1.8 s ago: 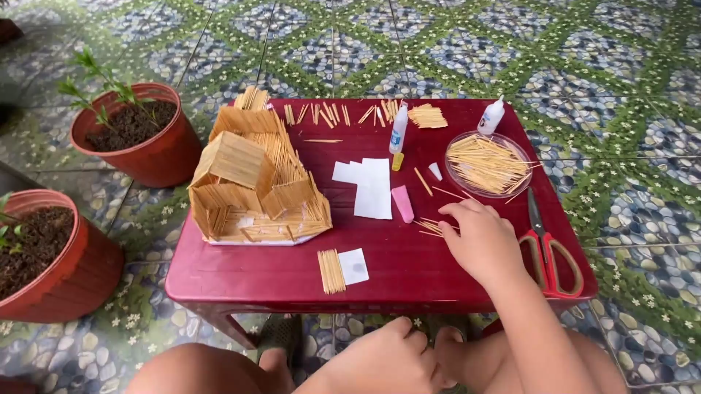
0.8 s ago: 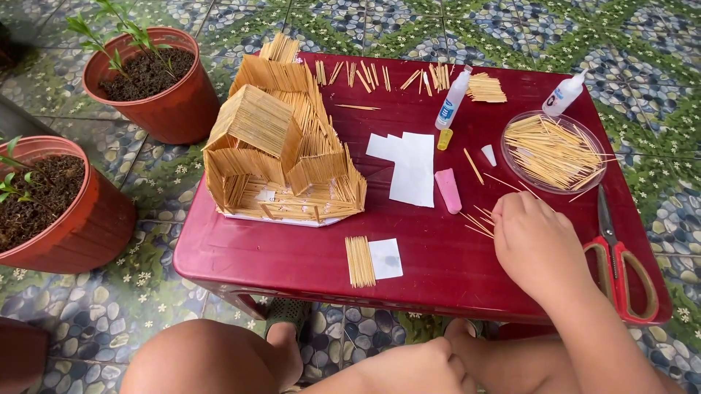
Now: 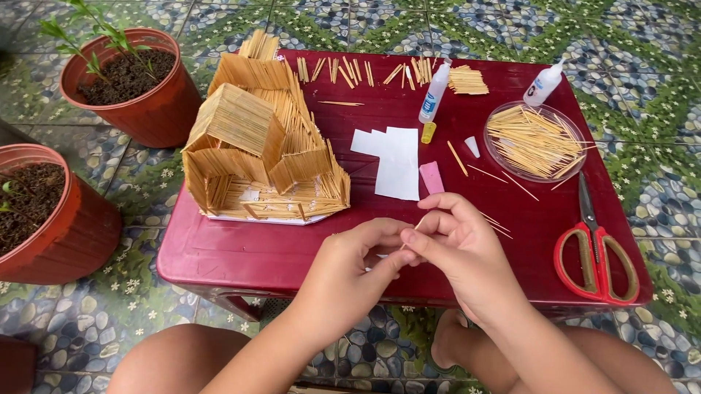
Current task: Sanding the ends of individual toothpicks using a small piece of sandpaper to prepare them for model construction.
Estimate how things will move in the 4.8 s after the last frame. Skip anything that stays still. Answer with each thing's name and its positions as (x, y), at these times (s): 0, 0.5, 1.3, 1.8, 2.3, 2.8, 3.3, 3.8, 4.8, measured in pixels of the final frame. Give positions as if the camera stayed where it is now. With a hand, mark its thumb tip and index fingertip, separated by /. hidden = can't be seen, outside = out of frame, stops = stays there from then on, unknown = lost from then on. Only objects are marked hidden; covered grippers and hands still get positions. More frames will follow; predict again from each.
pink sanding block: (432, 178) (434, 183) (414, 199) (411, 203) (429, 198) (430, 201) (417, 206) (431, 203) (507, 200)
wooden toothpick: (412, 236) (388, 223) (387, 218) (396, 227) (394, 224) (391, 220) (386, 228) (400, 234) (395, 234)
left hand: (413, 255)/(418, 236) (383, 234)/(399, 241) (387, 231)/(398, 231) (395, 241)/(405, 240) (390, 238)/(400, 238) (388, 231)/(399, 234) (391, 234)/(385, 230) (402, 246)/(391, 250) (398, 240)/(389, 245)
right hand: (407, 235)/(416, 209) (424, 198)/(440, 171) (430, 203)/(409, 188) (416, 226)/(421, 195) (431, 220)/(436, 195) (434, 217)/(432, 194) (422, 235)/(422, 202) (428, 222)/(440, 197) (514, 208)/(507, 190)

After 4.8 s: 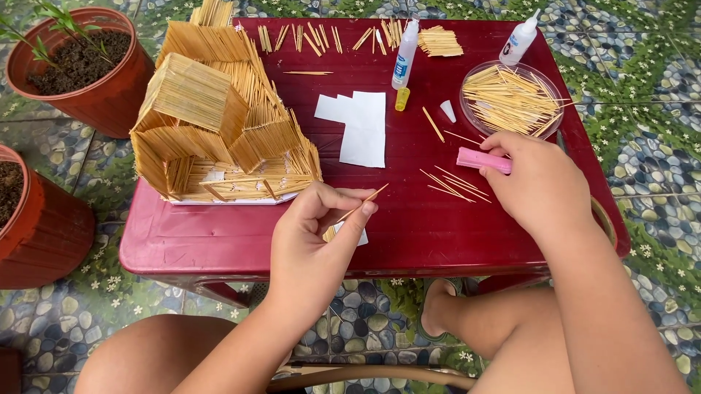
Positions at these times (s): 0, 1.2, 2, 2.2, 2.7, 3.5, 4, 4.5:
pink sanding block: (483, 161) hidden (399, 204) (405, 183) (395, 173) (404, 170) (368, 218) (385, 206)
wooden toothpick: (364, 202) (355, 199) (386, 236) (385, 221) (372, 213) (370, 217) (339, 190) (344, 196)
left hand: (367, 209)/(358, 214) (357, 201)/(356, 196) (391, 229)/(399, 223) (386, 229)/(393, 215) (374, 221)/(383, 205) (370, 217)/(387, 205) (346, 200)/(349, 196) (346, 200)/(345, 197)
right hand: (491, 168)/(483, 151) (423, 180)/(414, 157) (385, 226)/(406, 202) (399, 195)/(402, 185) (401, 187)/(402, 185) (411, 185)/(408, 181) (377, 238)/(376, 233) (387, 226)/(387, 221)

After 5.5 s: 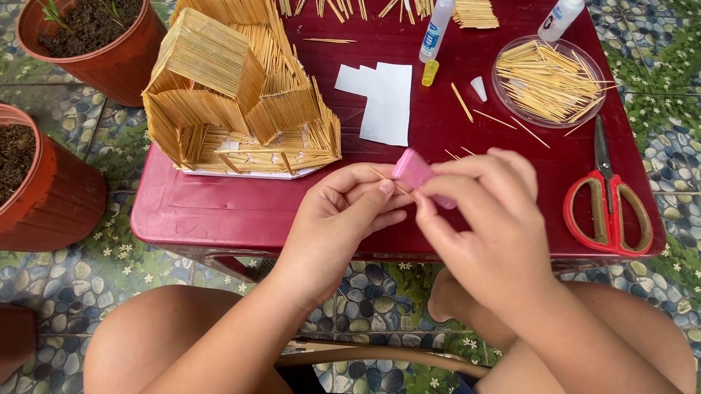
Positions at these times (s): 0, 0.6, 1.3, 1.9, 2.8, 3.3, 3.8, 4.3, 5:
pink sanding block: (417, 175) (420, 157) (433, 154) (391, 191) (385, 208) (379, 235) (402, 194) (424, 165) (438, 155)
wooden toothpick: (390, 182) (407, 189) (394, 192) (364, 164) (373, 171) (371, 175) (362, 166) (386, 176) (392, 180)
left hand: (387, 187)/(402, 177) (407, 204)/(425, 194) (395, 190)/(410, 183) (377, 179)/(380, 171) (373, 177)/(381, 173) (369, 174)/(371, 171) (363, 170)/(364, 168) (388, 184)/(376, 184) (391, 189)/(376, 191)
right hand: (421, 195)/(424, 191) (433, 181)/(431, 167) (447, 172)/(443, 169) (411, 215)/(400, 195) (409, 227)/(392, 208) (400, 246)/(378, 232) (412, 222)/(402, 197) (419, 193)/(434, 164) (434, 180)/(449, 156)

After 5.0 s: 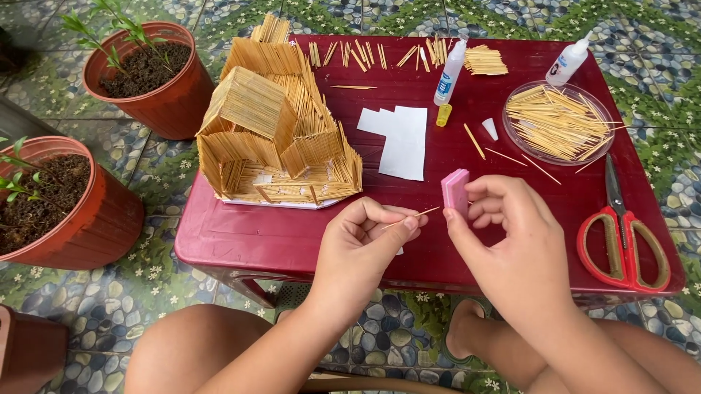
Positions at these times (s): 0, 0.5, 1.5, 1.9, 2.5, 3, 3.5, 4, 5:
pink sanding block: (456, 195) (439, 206) (448, 191) (455, 191) (445, 196) (445, 197) (525, 189) (525, 193) (524, 199)
wooden toothpick: (414, 217) (407, 220) (412, 223) (410, 223) (410, 223) (405, 222) (418, 227) (415, 225) (404, 237)
left hand: (413, 225)/(399, 226) (413, 225)/(399, 228) (416, 231)/(401, 234) (413, 229)/(401, 233) (414, 228)/(403, 234) (410, 226)/(397, 233) (421, 234)/(412, 237) (419, 232)/(415, 229) (406, 234)/(414, 231)
right hand: (452, 217)/(466, 196) (440, 228)/(443, 206) (449, 214)/(459, 174) (449, 211)/(466, 175) (442, 221)/(456, 180) (445, 224)/(461, 184) (532, 200)/(530, 171) (459, 221)/(446, 198) (406, 278)/(401, 206)

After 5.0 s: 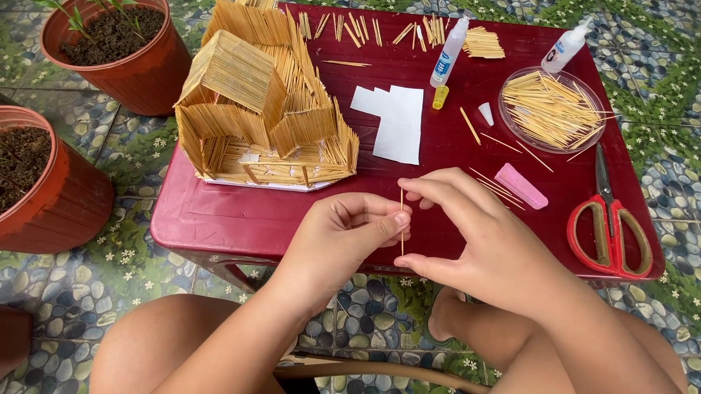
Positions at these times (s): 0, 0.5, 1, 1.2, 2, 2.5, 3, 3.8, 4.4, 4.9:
wooden toothpick: (402, 221) (371, 218) (365, 224) stops
left hand: (404, 219)/(412, 215) (327, 209)/(320, 237) (336, 228)/(333, 232) (338, 226)/(337, 228) (334, 240)/(354, 221) (338, 236)/(352, 222) (339, 230)/(340, 214) (343, 229)/(339, 214) (344, 228)/(345, 212) (356, 232)/(352, 229)
right hand: (402, 264)/(399, 189) (368, 250)/(367, 192) (365, 255)/(357, 198) (365, 255)/(356, 197) (370, 255)/(357, 200) (370, 253)/(357, 204) (370, 251)/(357, 202) (367, 252)/(355, 204) (369, 255)/(355, 204) (368, 237)/(355, 208)

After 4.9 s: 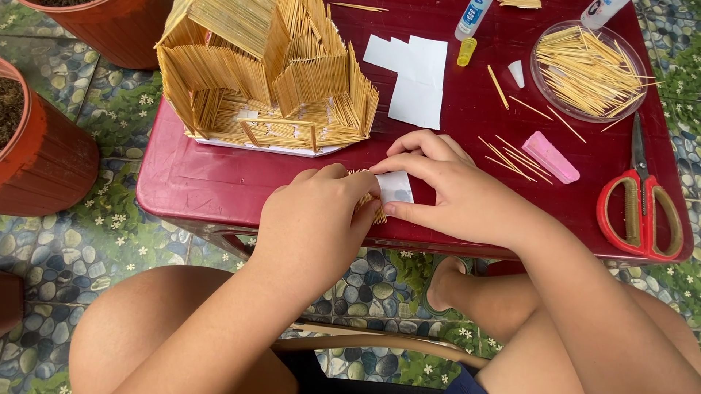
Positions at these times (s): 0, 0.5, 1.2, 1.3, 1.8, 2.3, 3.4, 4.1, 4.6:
wooden toothpick: hidden hidden hidden hidden hidden hidden hidden (531, 109) (458, 187)
left hand: (372, 203)/(366, 199) (366, 199)/(366, 200) (358, 203)/(371, 211) (356, 201)/(372, 208) (415, 190)/(425, 203) (438, 288)/(466, 284) (474, 324)/(456, 333) (473, 247)/(470, 262) (472, 217)/(457, 196)
right hand: (386, 209)/(370, 176) (385, 208)/(370, 175) (404, 164)/(379, 169) (423, 144)/(406, 148) (565, 116)/(556, 113) (543, 128)/(519, 129) (523, 131)/(510, 145) (534, 114)/(526, 112) (468, 178)/(467, 158)

